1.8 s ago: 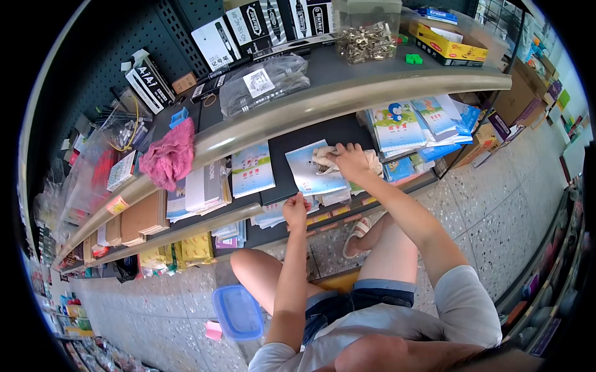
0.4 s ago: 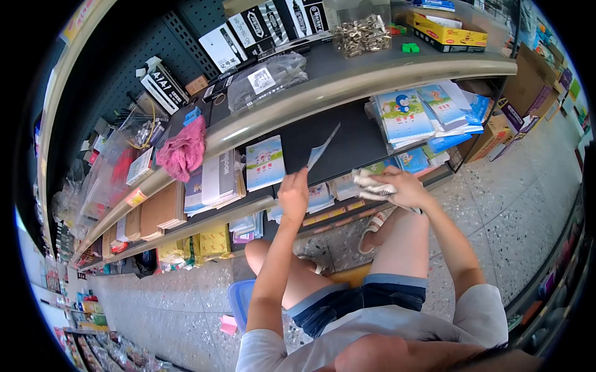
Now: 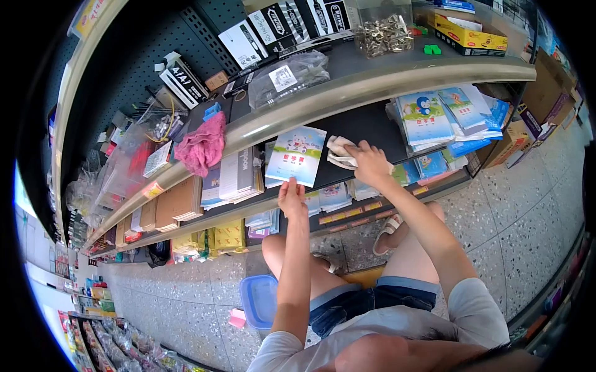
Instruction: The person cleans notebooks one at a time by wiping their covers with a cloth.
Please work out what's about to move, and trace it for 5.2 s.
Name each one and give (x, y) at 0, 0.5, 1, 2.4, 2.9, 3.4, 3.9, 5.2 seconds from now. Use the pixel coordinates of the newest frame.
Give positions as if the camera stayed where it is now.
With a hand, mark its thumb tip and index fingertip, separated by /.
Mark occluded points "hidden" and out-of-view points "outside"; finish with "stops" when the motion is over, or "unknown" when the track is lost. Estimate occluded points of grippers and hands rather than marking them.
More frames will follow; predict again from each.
cream cleaning cloth: (345, 153) (340, 155) (335, 152) (343, 192) (371, 166) (389, 216) (396, 217) (340, 172)
blue notebook with small cartoon figures: (296, 156) (287, 161) stops
blue notebook with penguin cover: (426, 116) (426, 116) (426, 116) (426, 116) (426, 116) (427, 117) (429, 116) (344, 158)
left hand: (290, 178)/(290, 179) (288, 178)/(288, 179) (281, 178)/(283, 174) (300, 189)/(301, 184) (346, 169)/(346, 163) (414, 142)/(405, 139) (409, 139)/(404, 137) (335, 190)/(338, 193)
right hand: (362, 165)/(348, 147) (329, 154)/(330, 152) (324, 150)/(324, 149) (359, 194)/(343, 188) (377, 174)/(370, 166) (392, 218)/(383, 198) (397, 223)/(394, 200) (350, 175)/(331, 170)

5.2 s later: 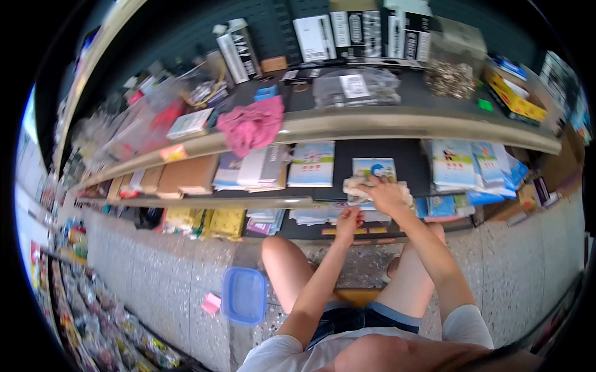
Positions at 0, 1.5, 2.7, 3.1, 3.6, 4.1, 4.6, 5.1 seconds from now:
cream cleaning cloth: (368, 191) (372, 194) (379, 164) (389, 183) (400, 162) (365, 197) (379, 157) (409, 220)
blue notebook with penguin cover: (374, 179) (376, 180) (374, 185) (365, 207) (350, 225) (330, 221) (341, 221) (375, 183)
left hand: (357, 207)/(358, 210) (356, 207)/(360, 209) (356, 207)/(360, 209) (334, 220)/(337, 224) (324, 237)/(327, 240) (304, 243)/(307, 246) (316, 238)/(318, 240) (341, 186)/(345, 188)
right hand: (376, 196)/(360, 186) (376, 195)/(361, 191) (367, 162)/(364, 156) (392, 195)/(385, 183) (395, 164)/(398, 153) (370, 202)/(352, 199) (377, 162)/(370, 154) (413, 228)/(402, 213)

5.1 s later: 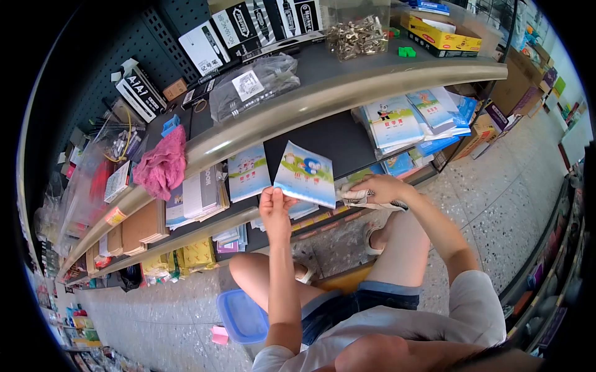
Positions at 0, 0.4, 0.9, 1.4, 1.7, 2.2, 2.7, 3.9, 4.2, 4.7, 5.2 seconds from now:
cream cleaning cloth: (361, 195) (354, 171) (341, 178) (332, 189) (319, 171) (318, 209) (318, 211) (317, 156) (346, 145) (357, 170) (369, 185)
blue notebook with penguin cover: (306, 175) (315, 162) (314, 163) (314, 163) (313, 161) (314, 164) (315, 163) (313, 172) (314, 163) stops
left hand: (275, 189)/(280, 189) (310, 192)/(314, 193) (305, 191)/(311, 193) (328, 202)/(336, 205) (286, 179)/(293, 184) (293, 154)/(288, 156) (290, 158)/(294, 163) (292, 167)/(290, 161) (294, 165)/(285, 161) (307, 168)/(293, 158) (331, 186)/(329, 176)
right hand: (368, 202)/(352, 191) (365, 190)/(356, 167) (346, 187)/(342, 174) (337, 202)/(332, 179) (330, 188)/(320, 169) (324, 217)/(312, 212) (326, 220)/(309, 212) (305, 154)/(305, 148) (328, 139)/(329, 134) (363, 179)/(359, 172) (375, 197)/(370, 177)

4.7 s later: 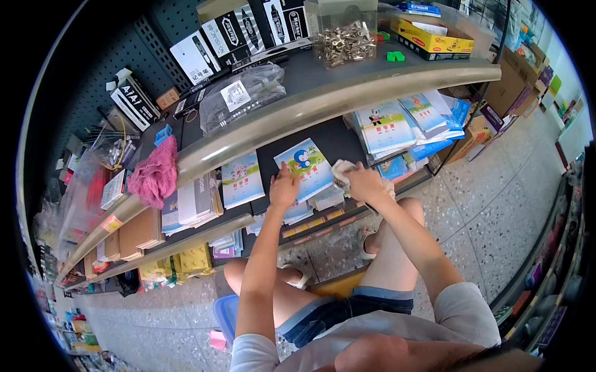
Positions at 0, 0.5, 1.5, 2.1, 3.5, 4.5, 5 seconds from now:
cream cleaning cloth: (348, 176) (360, 191) (343, 184) (303, 188) (328, 172) (336, 150) (307, 179)
left hand: (298, 175)/(284, 164) (323, 192)/(321, 182) (313, 200)/(317, 200) (304, 198)/(305, 195) (302, 211)/(296, 193) (307, 209)/(303, 205) (301, 206)/(295, 192)
right hand: (354, 185)/(350, 178) (366, 203)/(361, 183) (350, 203)/(345, 181) (311, 201)/(300, 183) (332, 179)/(330, 167) (341, 161)/(344, 152) (310, 186)/(301, 175)

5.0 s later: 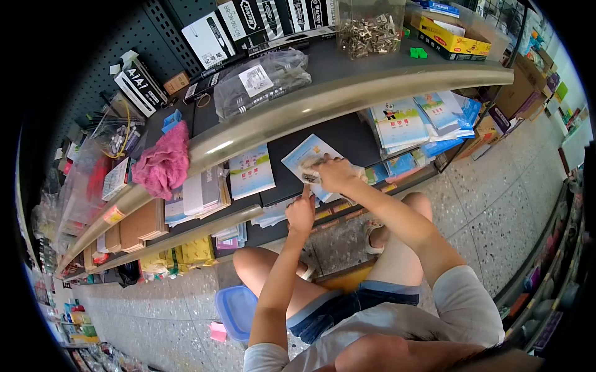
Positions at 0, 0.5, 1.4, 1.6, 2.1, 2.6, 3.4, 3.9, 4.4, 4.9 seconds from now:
cream cleaning cloth: (320, 171) (315, 167) (300, 164) (300, 167) (316, 142) (318, 143) (320, 162) (330, 177) (363, 157) (372, 158)
left hand: (312, 198)/(306, 184) (313, 198)/(307, 184) (312, 195)/(302, 179) (312, 198)/(304, 180) (311, 199)/(303, 180) (312, 201)/(303, 180) (310, 199)/(302, 180) (311, 200)/(302, 180) (312, 202)/(302, 181) (348, 150)/(331, 155)
right hand: (324, 179)/(314, 167) (320, 178)/(315, 166) (308, 173)/(297, 159) (305, 175)/(298, 163) (319, 152)/(312, 142) (315, 146)/(315, 141) (327, 170)/(316, 160) (340, 186)/(327, 173) (367, 164)/(367, 158) (371, 157)/(370, 149)

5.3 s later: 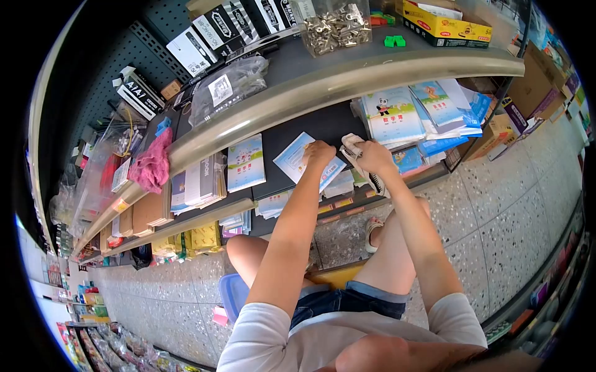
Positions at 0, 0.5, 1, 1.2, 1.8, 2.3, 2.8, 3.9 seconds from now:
cream cleaning cloth: (358, 154) (355, 152) (354, 152) (354, 152) (308, 168) (336, 149) (296, 178) (333, 138)
blue notebook with penguin cover: (308, 162) (308, 161) (306, 163) (303, 146) (298, 169) (301, 169) (299, 168) (258, 161)
left hand: (331, 149)/(320, 149) (330, 146)/(313, 143) (311, 143)/(297, 127) (281, 149)/(263, 132) (292, 190)/(273, 178) (292, 189)/(270, 184) (303, 201)/(297, 191) (242, 187)/(241, 177)
right hand: (360, 158)/(356, 144) (359, 160)/(355, 146) (358, 160)/(358, 147) (358, 159)/(354, 145) (319, 183)/(307, 168) (332, 151)/(330, 142) (300, 183)/(288, 180) (331, 140)/(333, 136)

